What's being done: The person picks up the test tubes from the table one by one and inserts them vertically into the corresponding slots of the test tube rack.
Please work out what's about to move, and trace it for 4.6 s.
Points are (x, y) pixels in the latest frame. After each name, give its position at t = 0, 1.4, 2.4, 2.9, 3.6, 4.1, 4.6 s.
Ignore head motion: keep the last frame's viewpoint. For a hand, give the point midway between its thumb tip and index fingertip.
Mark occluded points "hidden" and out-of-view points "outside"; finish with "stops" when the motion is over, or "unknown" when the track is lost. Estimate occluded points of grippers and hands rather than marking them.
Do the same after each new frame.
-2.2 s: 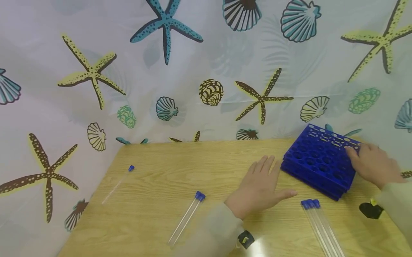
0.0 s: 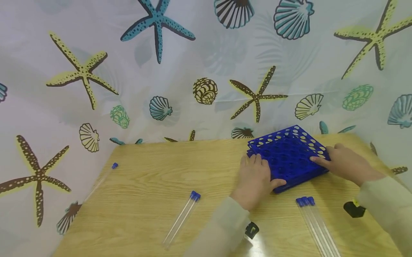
blue test tube rack: (288, 157) (263, 166) (257, 168) stops
clear test tube with blue cap: (100, 183) (100, 183) (100, 183) (100, 183) (97, 185) (107, 185) (133, 174)
left hand: (271, 167) (238, 170) (201, 158) (156, 154) (117, 173) (123, 173) (149, 158)
right hand: (315, 154) (287, 172) (281, 174) stops

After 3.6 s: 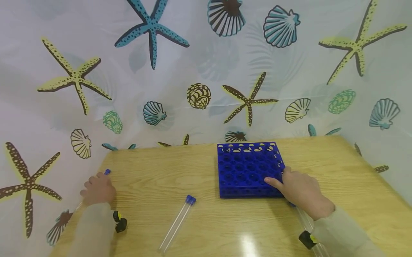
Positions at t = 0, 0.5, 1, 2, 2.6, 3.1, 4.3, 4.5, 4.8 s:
clear test tube with blue cap: (92, 191) (102, 191) (128, 178) (177, 200) (196, 221) (197, 225) hidden hidden hidden
left hand: (110, 178) (117, 179) (143, 163) (194, 185) (204, 200) (204, 203) (220, 180) stops
right hand: (274, 173) (274, 172) (274, 173) (274, 175) (274, 175) (275, 173) (267, 171) (266, 170) (266, 168)

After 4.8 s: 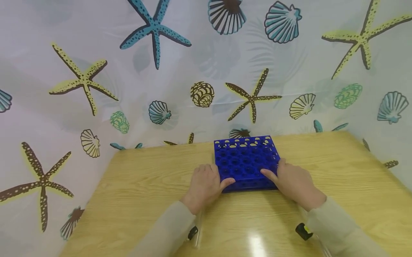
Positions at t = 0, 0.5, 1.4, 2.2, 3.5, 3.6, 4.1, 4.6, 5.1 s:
clear test tube with blue cap: hidden hidden (322, 222) (322, 222) (328, 221) (329, 218) (323, 203) (310, 185) (296, 160)
right hand: (270, 164) (271, 166) (292, 159) (308, 189) (312, 198) (312, 195) (307, 177) (301, 161) (296, 145)

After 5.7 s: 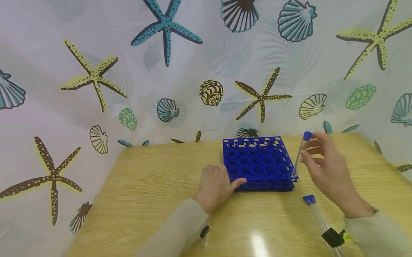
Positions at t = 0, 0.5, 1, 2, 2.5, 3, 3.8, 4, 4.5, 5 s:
clear test tube with blue cap: (300, 156) (295, 162) (294, 167) stops
clear test tube with blue cap: (326, 226) (326, 226) (326, 226) (326, 226) (326, 226) (326, 226) (326, 226) (331, 227) (331, 223) (333, 210)
right hand: (302, 144) (296, 150) (294, 155) (295, 160) (296, 168) (308, 186) (313, 206) (314, 206) (317, 205) (319, 189)

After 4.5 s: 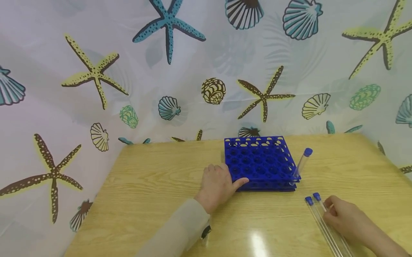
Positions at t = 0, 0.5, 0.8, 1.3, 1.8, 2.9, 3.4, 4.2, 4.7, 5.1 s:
clear test tube with blue cap: (334, 225) (336, 212) (335, 204) (326, 181) (320, 159) (302, 148) (297, 153) (295, 158) stops
right hand: (319, 206) (321, 190) (321, 180) (319, 165) (321, 148) (305, 141) (301, 146) (296, 152) (294, 151) (297, 155)

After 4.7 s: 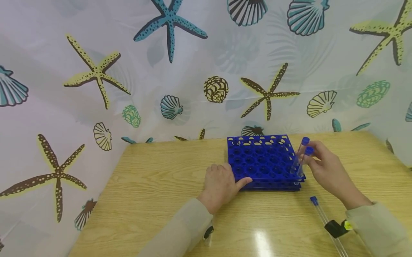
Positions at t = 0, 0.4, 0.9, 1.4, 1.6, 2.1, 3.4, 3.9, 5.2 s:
clear test tube with blue cap: (330, 228) (330, 228) (330, 228) (330, 228) (330, 228) (330, 229) (331, 216) (329, 189) (314, 139)
right hand: (299, 151) (302, 155) (314, 164) (317, 182) (317, 190) (315, 207) (317, 193) (315, 169) (313, 131)

